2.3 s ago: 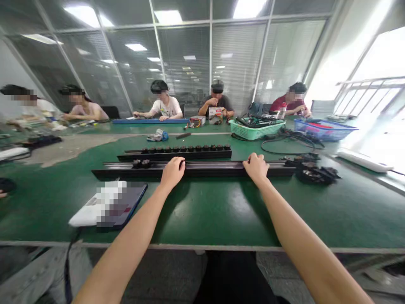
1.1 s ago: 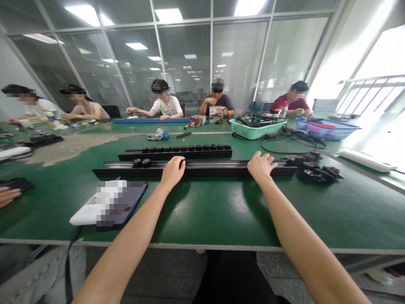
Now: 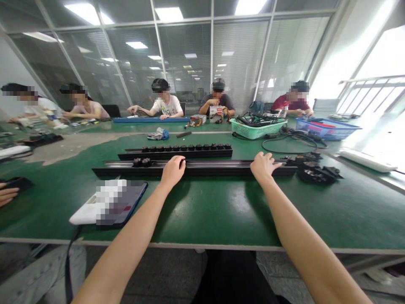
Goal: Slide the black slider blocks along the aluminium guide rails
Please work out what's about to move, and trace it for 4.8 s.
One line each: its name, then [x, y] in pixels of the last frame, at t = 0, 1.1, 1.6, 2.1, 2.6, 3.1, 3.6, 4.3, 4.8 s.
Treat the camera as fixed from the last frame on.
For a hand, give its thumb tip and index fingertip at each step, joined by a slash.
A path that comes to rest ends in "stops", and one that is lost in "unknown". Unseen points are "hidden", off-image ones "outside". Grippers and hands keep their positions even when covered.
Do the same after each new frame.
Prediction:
black slider block: [261, 161] [264, 161] [265, 162] [266, 162] [267, 162] [268, 161] [268, 161] [271, 161] [273, 161]
right hand: [259, 163]/[259, 158] [259, 162]/[263, 157] [260, 162]/[264, 157] [261, 162]/[267, 157] [264, 162]/[268, 158] [265, 162]/[268, 158] [266, 163]/[268, 159] [265, 161]/[273, 161] [266, 161]/[272, 161]

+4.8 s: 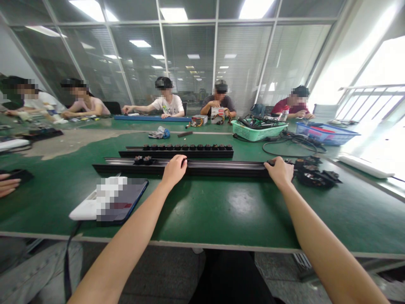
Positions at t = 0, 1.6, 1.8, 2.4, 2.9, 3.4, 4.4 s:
black slider block: [273, 163] [282, 163] [282, 163] [283, 163] [284, 163] [285, 164] [287, 164]
right hand: [266, 163]/[272, 163] [275, 164]/[282, 164] unknown

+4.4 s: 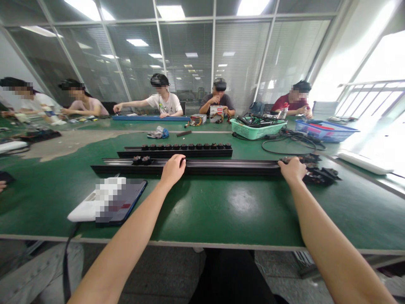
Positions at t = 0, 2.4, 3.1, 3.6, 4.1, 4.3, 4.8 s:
black slider block: [181, 160] [181, 161] [182, 161] [182, 162] [184, 162] [188, 162] [193, 161]
black slider block: [146, 160] [146, 160] [146, 160] [146, 161] [171, 161] [179, 160] [181, 162]
left hand: [184, 160]/[187, 158] [184, 160]/[187, 158] [174, 155]/[175, 154] [158, 159]/[157, 159] [171, 158]/[175, 156] [174, 158]/[180, 155] [183, 159]/[187, 158]
right hand: [280, 162]/[287, 162] [302, 158]/[311, 155] [188, 173]/[186, 165] [176, 169]/[176, 159] [184, 167]/[181, 155] [187, 165]/[185, 156] [190, 162]/[195, 159]

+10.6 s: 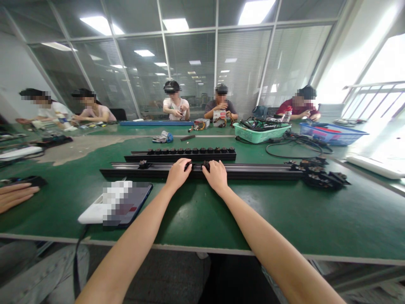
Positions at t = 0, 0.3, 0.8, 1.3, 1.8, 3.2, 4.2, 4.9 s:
black slider block: [206, 165] [206, 165] [207, 166] [208, 166] [210, 165] [213, 165] stops
right hand: [204, 166]/[207, 167] [203, 167]/[207, 165] [205, 166]/[207, 165] [206, 166]/[207, 165] [207, 166]/[209, 165] [211, 166]/[212, 165] stops

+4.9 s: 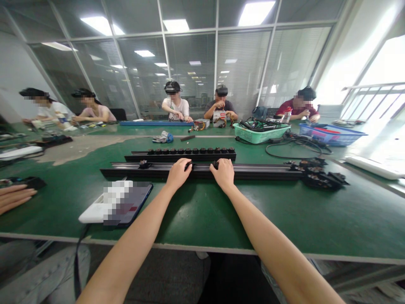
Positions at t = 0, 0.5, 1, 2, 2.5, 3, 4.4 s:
right hand: [212, 164]/[215, 165] [214, 164]/[216, 165] [214, 164]/[217, 164] [216, 164]/[219, 165] [216, 164]/[220, 164] [217, 164]/[220, 165] [221, 164]/[224, 163]

